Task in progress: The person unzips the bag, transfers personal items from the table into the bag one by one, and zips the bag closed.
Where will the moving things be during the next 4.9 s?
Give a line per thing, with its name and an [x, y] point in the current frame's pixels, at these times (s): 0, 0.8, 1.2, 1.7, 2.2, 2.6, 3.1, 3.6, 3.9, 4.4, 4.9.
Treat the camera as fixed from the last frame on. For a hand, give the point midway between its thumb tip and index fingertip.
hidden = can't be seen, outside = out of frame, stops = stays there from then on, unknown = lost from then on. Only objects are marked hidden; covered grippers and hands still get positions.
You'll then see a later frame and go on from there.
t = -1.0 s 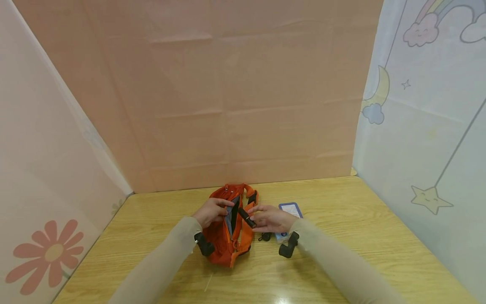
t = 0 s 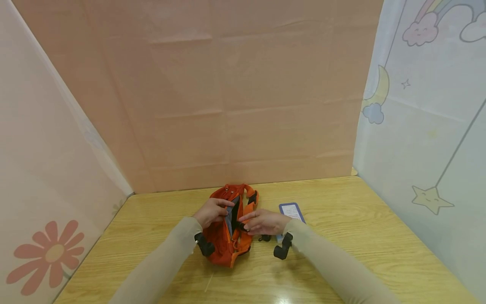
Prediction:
right hand: [245, 226] [248, 223] [247, 222] [245, 221] [242, 223] [243, 222] [240, 222] [263, 211] [290, 200] [301, 203] [298, 211]

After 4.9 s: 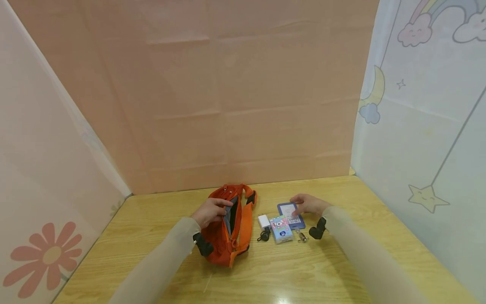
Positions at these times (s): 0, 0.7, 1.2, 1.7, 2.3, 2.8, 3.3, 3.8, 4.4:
blue ID badge holder with clip: [290, 215] [290, 215] [294, 210] [295, 211] [294, 200] [276, 199] [263, 208] [251, 217] [241, 217]
right hand: [296, 211] [297, 213] [303, 207] [305, 211] [308, 200] [294, 200] [280, 209] [266, 217] [254, 214]

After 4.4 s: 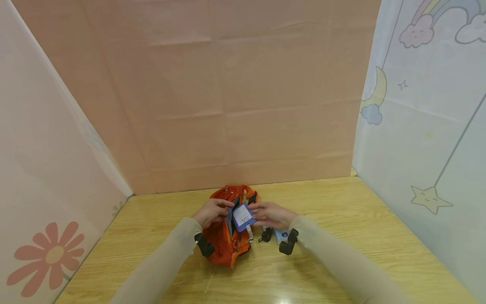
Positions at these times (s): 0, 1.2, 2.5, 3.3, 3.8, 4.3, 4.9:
right hand: [255, 214] [250, 215] [245, 215] [244, 217] [242, 218] [242, 220] [264, 208]

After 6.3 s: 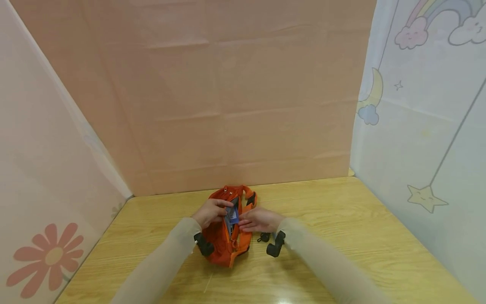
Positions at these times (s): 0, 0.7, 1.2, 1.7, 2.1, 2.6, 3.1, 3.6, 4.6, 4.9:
blue and pink tissue pack: [281, 232] [281, 232] [281, 232] [281, 232] [281, 232] [281, 232] [283, 230] [284, 232] [279, 224] [275, 223]
right hand: [244, 219] [243, 220] [238, 221] [253, 211] [275, 200] [291, 219] [288, 229] [290, 231] [285, 218] [282, 216]

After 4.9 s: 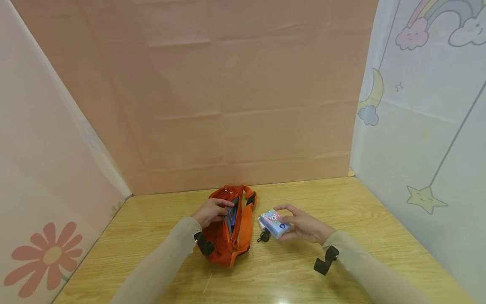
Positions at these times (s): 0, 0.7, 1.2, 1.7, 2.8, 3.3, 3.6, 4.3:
blue and pink tissue pack: [275, 224] [264, 218] [258, 212] [246, 212] [240, 215] [241, 213] [238, 215] [236, 216]
right hand: [281, 216] [273, 214] [267, 208] [257, 211] [249, 214] [251, 212] [246, 215] [244, 219]

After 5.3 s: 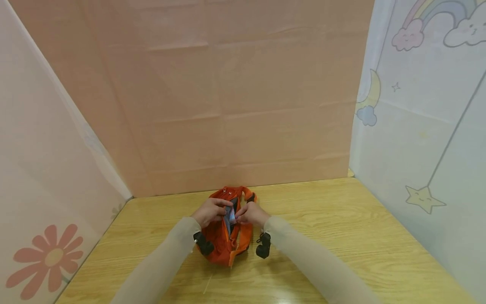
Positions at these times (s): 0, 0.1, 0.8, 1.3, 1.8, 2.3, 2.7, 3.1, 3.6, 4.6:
white charger with black cable: [262, 236] [262, 236] [262, 236] [262, 236] [262, 236] [262, 236] [262, 236] [263, 228] [263, 231] [267, 223]
right hand: [239, 222] [240, 221] [237, 220] [237, 220] [252, 210] [274, 207] [271, 217] [266, 223] [268, 228] [275, 222]

